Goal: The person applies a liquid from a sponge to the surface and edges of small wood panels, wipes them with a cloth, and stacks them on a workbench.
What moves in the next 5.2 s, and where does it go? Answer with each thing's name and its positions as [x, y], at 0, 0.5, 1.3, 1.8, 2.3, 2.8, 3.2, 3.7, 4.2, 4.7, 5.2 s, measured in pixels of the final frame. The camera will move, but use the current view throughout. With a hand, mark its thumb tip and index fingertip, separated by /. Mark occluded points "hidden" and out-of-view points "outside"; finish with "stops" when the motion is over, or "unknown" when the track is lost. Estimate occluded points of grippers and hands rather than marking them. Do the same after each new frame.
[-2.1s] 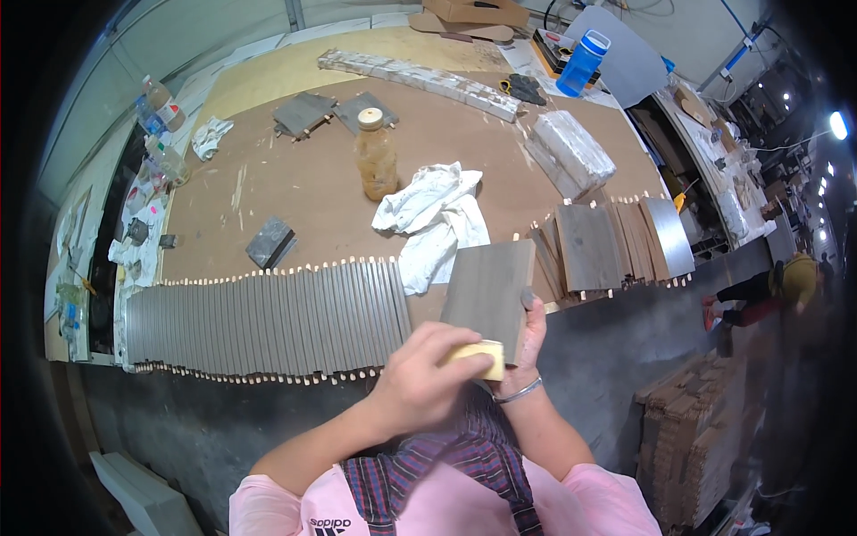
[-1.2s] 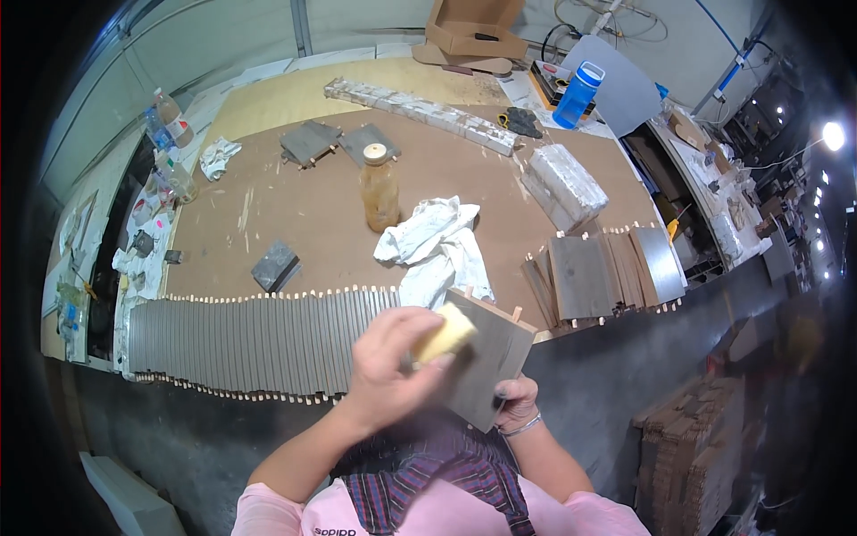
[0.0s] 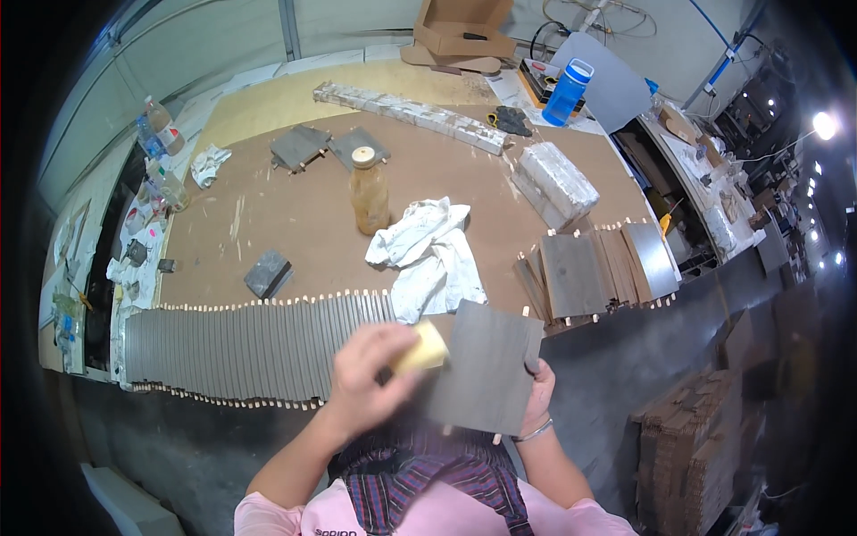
yellow sponge: [420, 350] [405, 289] [352, 325] [323, 345] stops
gray wood panel with dowels: [487, 367] [478, 382] [497, 366] [531, 354] [506, 345] [513, 341] [537, 343] [533, 345] [532, 351] [524, 351] [521, 349]
white cloth: [427, 249] [427, 249] [427, 249] [431, 260] [470, 246] [458, 225] [460, 237] stops
left hand: [415, 370]/[413, 341] [399, 313]/[406, 283] [364, 295]/[356, 281] [430, 250]/[427, 229] [454, 257]/[468, 228] [449, 238]/[449, 210] [494, 329]/[505, 315] [487, 330]/[496, 316] [487, 337]/[495, 321] [484, 330]/[489, 327] [473, 351]/[486, 321]
right hand: [537, 359]/[495, 337] [522, 371]/[494, 349] [533, 362]/[518, 340] [560, 351]/[552, 330] [544, 343]/[537, 311] [542, 352]/[541, 315] [563, 357]/[567, 320] [554, 362]/[560, 322] [553, 367]/[559, 326] unknown

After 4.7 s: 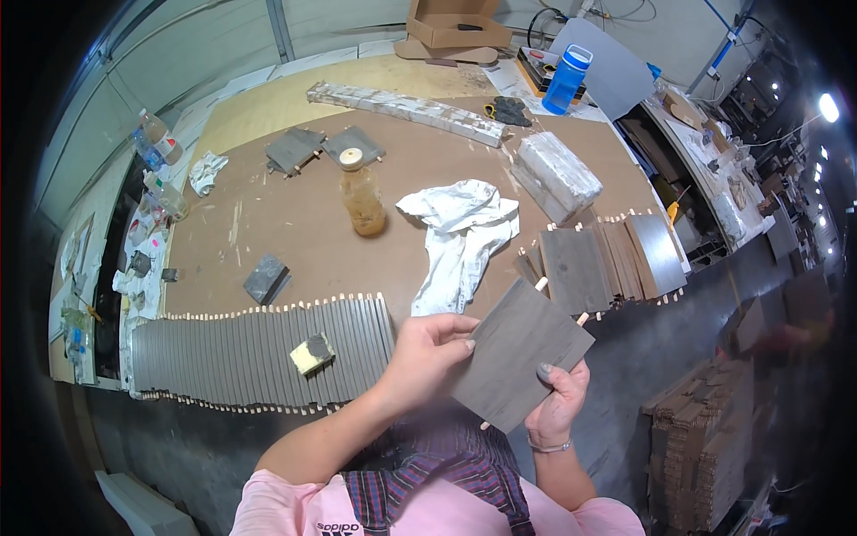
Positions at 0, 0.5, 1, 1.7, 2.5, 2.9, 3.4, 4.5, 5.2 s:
yellow sponge: [312, 354] [312, 354] [312, 354] [312, 354] [312, 354] [302, 357] [318, 356] [506, 375] [450, 321]
gray wood panel with dowels: [521, 355] [519, 353] [515, 353] [503, 352] [505, 322] [491, 348] [471, 359] [491, 335] [481, 381]
left hand: [478, 334]/[485, 331] [467, 356]/[482, 324] [464, 352]/[481, 325] [462, 351]/[471, 338] [469, 366]/[459, 338] [325, 360]/[322, 334] [324, 374]/[312, 344] [497, 392]/[488, 368] [445, 333]/[435, 313]

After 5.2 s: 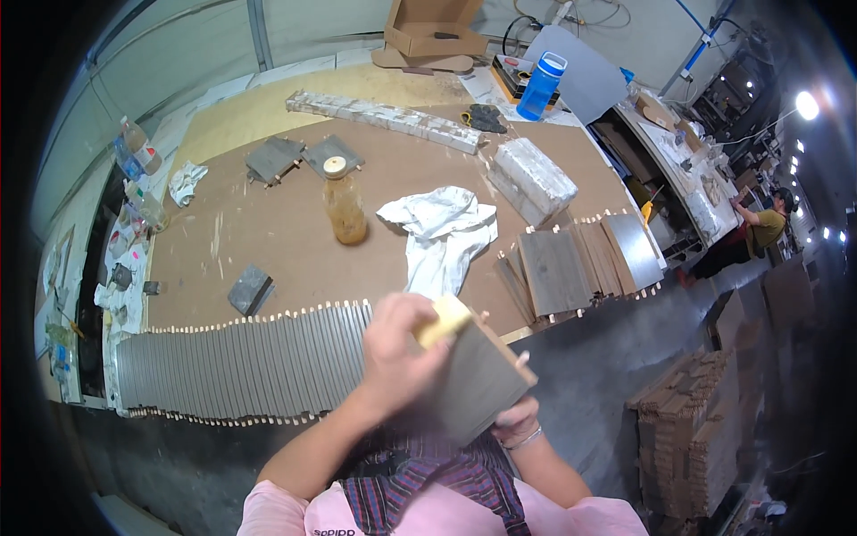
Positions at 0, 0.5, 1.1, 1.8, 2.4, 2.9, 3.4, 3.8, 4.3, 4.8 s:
yellow sponge: [442, 320] [492, 391] [452, 374] [468, 340] [399, 292] [429, 401] [383, 296] [362, 345] [351, 358] [336, 366]
gray wood panel with dowels: [471, 379] [489, 331] [488, 338] [461, 357] [461, 363] [486, 348] [465, 371] [487, 356] [552, 271] [558, 270]
left hand: [434, 335]/[424, 315] [474, 401]/[496, 387] [439, 388]/[454, 371] [456, 365]/[472, 344] [395, 310]/[394, 282] [417, 415]/[425, 393] [387, 316]/[383, 286] [361, 361]/[360, 336] [346, 371]/[345, 350] [329, 380]/[327, 356]
right hand: [512, 398]/[475, 338] [537, 308]/[485, 287] [536, 308]/[489, 293] [493, 327]/[446, 326] [502, 332]/[445, 323] [542, 318]/[477, 297] [521, 347]/[476, 332] [523, 325]/[511, 309] [565, 251]/[565, 234] [387, 352]/[390, 325]

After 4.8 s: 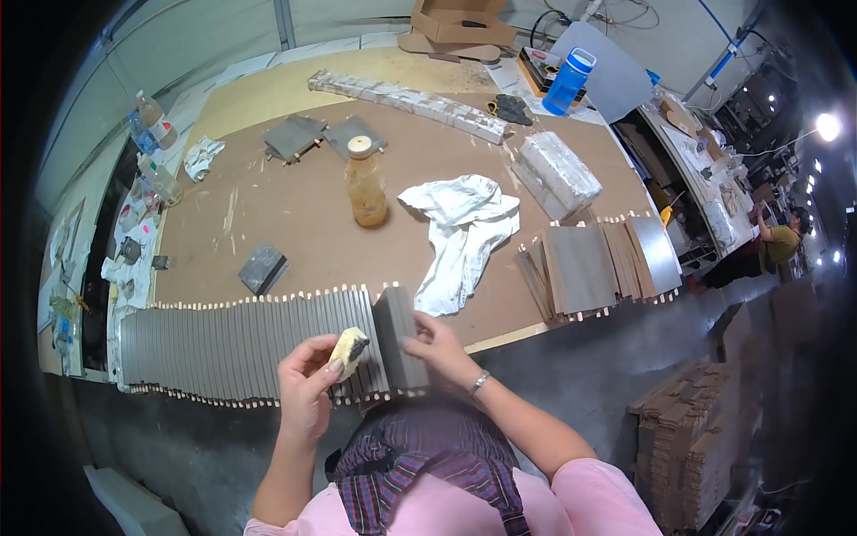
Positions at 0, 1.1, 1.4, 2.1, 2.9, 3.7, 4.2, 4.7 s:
yellow sponge: [348, 352] [417, 349] [442, 369] [432, 361] [489, 350] [445, 319] [429, 365] [437, 334]
gray wood panel with dowels: [400, 338] [459, 336] [461, 318] [475, 311] [475, 311] [476, 369] [479, 354] [474, 366]
left hand: [340, 366]/[339, 341] [401, 364]/[410, 332] [434, 385]/[446, 359] [412, 370]/[442, 359] [474, 374]/[480, 335] [428, 327]/[433, 298] [413, 377]/[434, 359] [430, 352]/[433, 314]
right hand: [400, 340]/[404, 312] [514, 324]/[470, 308] [504, 298]/[445, 287] [517, 293]/[465, 279] [494, 384]/[463, 329] [515, 385]/[470, 339] [522, 342]/[491, 333] [532, 335]/[487, 322]

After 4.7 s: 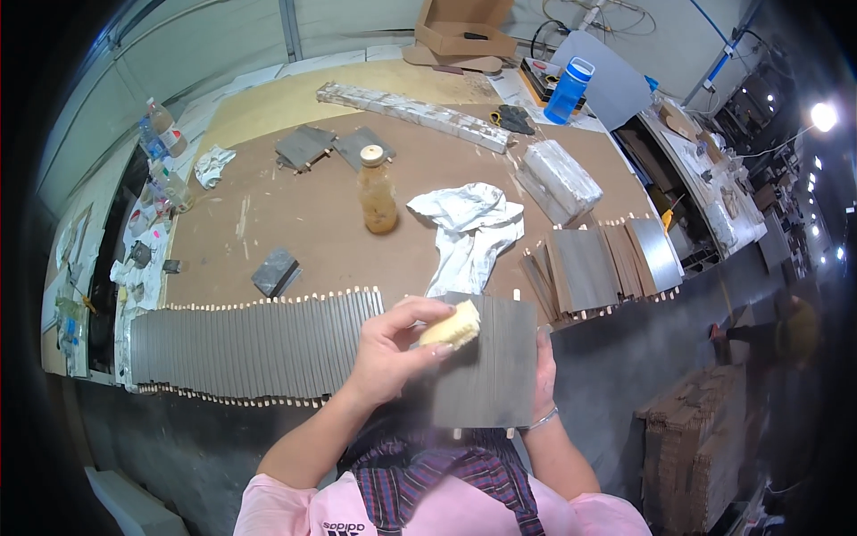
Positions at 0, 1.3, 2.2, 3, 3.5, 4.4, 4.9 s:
yellow sponge: [450, 327] [412, 300] [397, 325] [484, 391] [452, 307] [412, 335] [431, 340]
gray wood panel with dowels: [485, 362] [478, 367] [456, 354] [459, 362] [456, 381] [467, 372] [480, 367]
left hand: [444, 344]/[447, 308] [409, 318]/[406, 293] [378, 333]/[388, 308] [468, 399]/[485, 379] [443, 333]/[455, 307] [408, 355]/[412, 323] [423, 367]/[437, 345]
right hand: [539, 331]/[496, 319] [521, 322]/[463, 316] [510, 322]/[473, 297] [494, 333]/[454, 321] [481, 338]/[441, 332] [490, 357]/[478, 336] [493, 342]/[487, 321]

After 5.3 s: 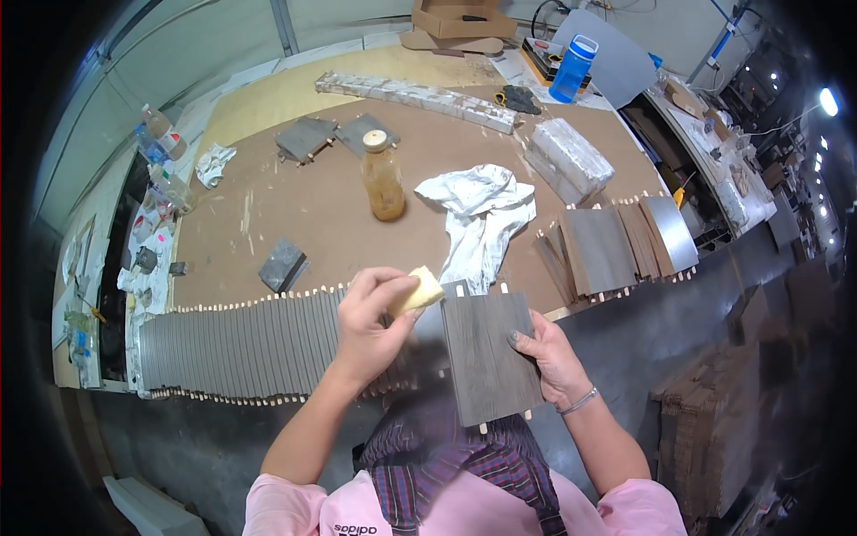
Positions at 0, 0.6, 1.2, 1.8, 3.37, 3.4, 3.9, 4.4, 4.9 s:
yellow sponge: [415, 292] [462, 327] [484, 380] [407, 347] [332, 319] [325, 323] [315, 330] stops
white cloth: [478, 216] [478, 216] [478, 216] [478, 216] [478, 216] [478, 216] [478, 216] [478, 216] [494, 208]
gray wood panel with dowels: [491, 358] [482, 329] [497, 317] [514, 320] [506, 341] [504, 342] [469, 346] [469, 324] [535, 352]
left hand: [415, 319]/[419, 290] [467, 356]/[459, 316] [464, 391]/[487, 381] [402, 364]/[415, 343] [325, 304]/[328, 296] [315, 311]/[318, 304] [444, 364]/[438, 339] [460, 343]/[459, 325] [489, 260]/[483, 219]
right hand: [510, 333]/[501, 309] [540, 308]/[488, 298] [553, 287]/[502, 275] [571, 291]/[522, 275] [562, 318]/[496, 297] [559, 315]/[494, 298] [530, 318]/[489, 312] [537, 353]/[495, 345] [584, 327]/[516, 317]

